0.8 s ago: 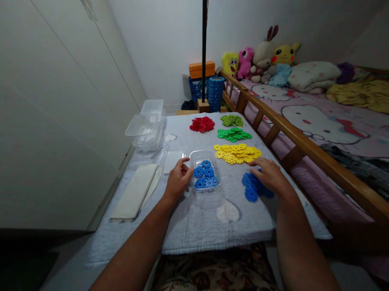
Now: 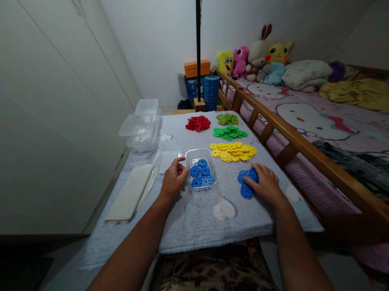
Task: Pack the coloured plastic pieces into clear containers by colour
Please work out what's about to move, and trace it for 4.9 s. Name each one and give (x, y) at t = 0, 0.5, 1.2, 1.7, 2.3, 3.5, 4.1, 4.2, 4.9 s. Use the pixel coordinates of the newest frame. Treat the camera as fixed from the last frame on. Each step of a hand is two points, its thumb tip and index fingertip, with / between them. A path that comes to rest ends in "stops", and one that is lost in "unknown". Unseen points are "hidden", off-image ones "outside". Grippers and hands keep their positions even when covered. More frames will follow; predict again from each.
pile of blue plastic snowflake pieces: (249, 182) (243, 183) (232, 181) stops
blue plastic snowflake piece: hidden hidden hidden (240, 177) (205, 163) hidden hidden hidden hidden
blue plastic snowflake piece: hidden hidden hidden hidden hidden (226, 174) (208, 165) (203, 164) hidden
right hand: (246, 176)/(249, 166) (235, 181)/(240, 171) (233, 174)/(233, 167) (234, 176)/(233, 174) (209, 161)/(207, 160) (228, 172)/(227, 171) (210, 162)/(209, 163) (206, 162)/(204, 162) (228, 162)/(226, 161)

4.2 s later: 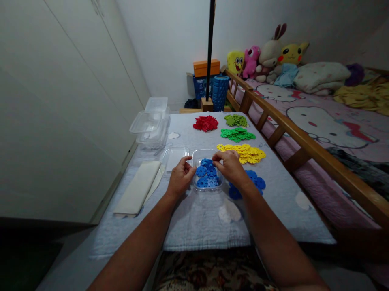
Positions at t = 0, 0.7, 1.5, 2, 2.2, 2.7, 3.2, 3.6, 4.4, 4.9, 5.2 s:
blue plastic snowflake piece: hidden hidden hidden (243, 177) (241, 177) (222, 171) hidden hidden hidden hidden hidden
blue plastic snowflake piece: hidden hidden hidden hidden hidden hidden hidden (245, 179) (216, 170) hidden hidden
right hand: (213, 162)/(211, 163) (236, 164)/(233, 163) (246, 185)/(242, 176) (243, 178)/(243, 180) (242, 176)/(239, 179) (224, 168)/(221, 165) (232, 164)/(228, 163) (242, 181)/(239, 177) (220, 165)/(217, 165) (227, 165)/(222, 163) (235, 189)/(230, 183)

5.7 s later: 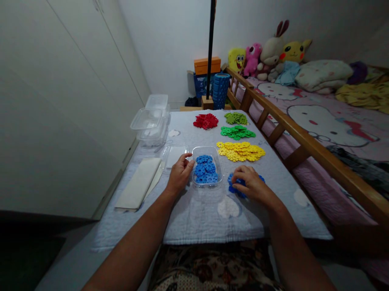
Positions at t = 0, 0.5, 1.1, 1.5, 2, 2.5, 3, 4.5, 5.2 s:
blue plastic snowflake piece: (234, 180) (210, 167) hidden hidden hidden hidden hidden hidden hidden
blue plastic snowflake piece: hidden hidden hidden (244, 171) (241, 173) (208, 162) hidden hidden hidden
blue plastic snowflake piece: hidden hidden hidden hidden hidden hidden hidden (232, 177) (230, 167)
right hand: (234, 185)/(232, 185) (214, 162)/(211, 161) (243, 170)/(239, 167) (243, 173)/(239, 168) (240, 170)/(238, 172) (211, 158)/(209, 157) (232, 166)/(229, 163) (236, 175)/(235, 175) (232, 165)/(230, 166)

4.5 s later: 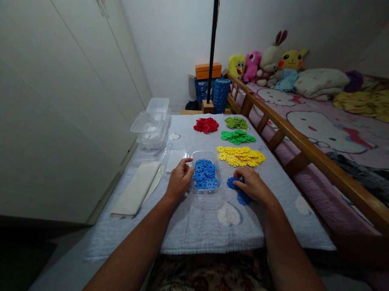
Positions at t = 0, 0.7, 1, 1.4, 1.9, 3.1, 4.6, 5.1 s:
blue plastic snowflake piece: (232, 183) (231, 173) (211, 175) hidden hidden hidden hidden hidden
right hand: (236, 181)/(235, 181) (233, 171)/(231, 172) (215, 172)/(211, 173) (235, 175)/(233, 174) (235, 181)/(235, 179) (226, 159)/(223, 156) (247, 166)/(244, 165) (249, 177)/(247, 174)

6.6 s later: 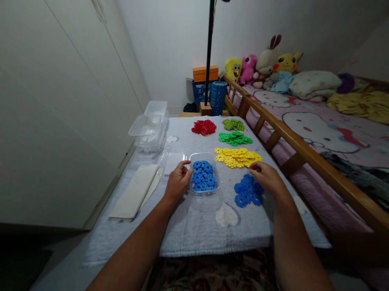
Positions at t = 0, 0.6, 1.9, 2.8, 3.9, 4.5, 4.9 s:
blue plastic snowflake piece: hidden (245, 180) (214, 171) hidden hidden hidden hidden
blue plastic snowflake piece: hidden hidden hidden (242, 181) (216, 173) hidden hidden
right hand: (250, 170)/(248, 170) (246, 179)/(244, 177) (216, 169)/(215, 169) (245, 182)/(242, 178) (218, 170)/(218, 171) (243, 174)/(241, 174) (244, 183)/(244, 182)

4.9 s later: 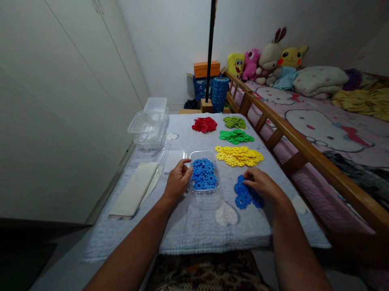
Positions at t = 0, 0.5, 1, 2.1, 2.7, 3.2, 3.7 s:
blue plastic snowflake piece: hidden hidden hidden hidden (241, 180) (235, 177) (224, 169)
right hand: (245, 182)/(245, 181) (243, 184)/(242, 181) (240, 184)/(239, 180) (217, 167)/(215, 166) (239, 179)/(241, 178) (233, 174)/(235, 173) (221, 166)/(223, 167)

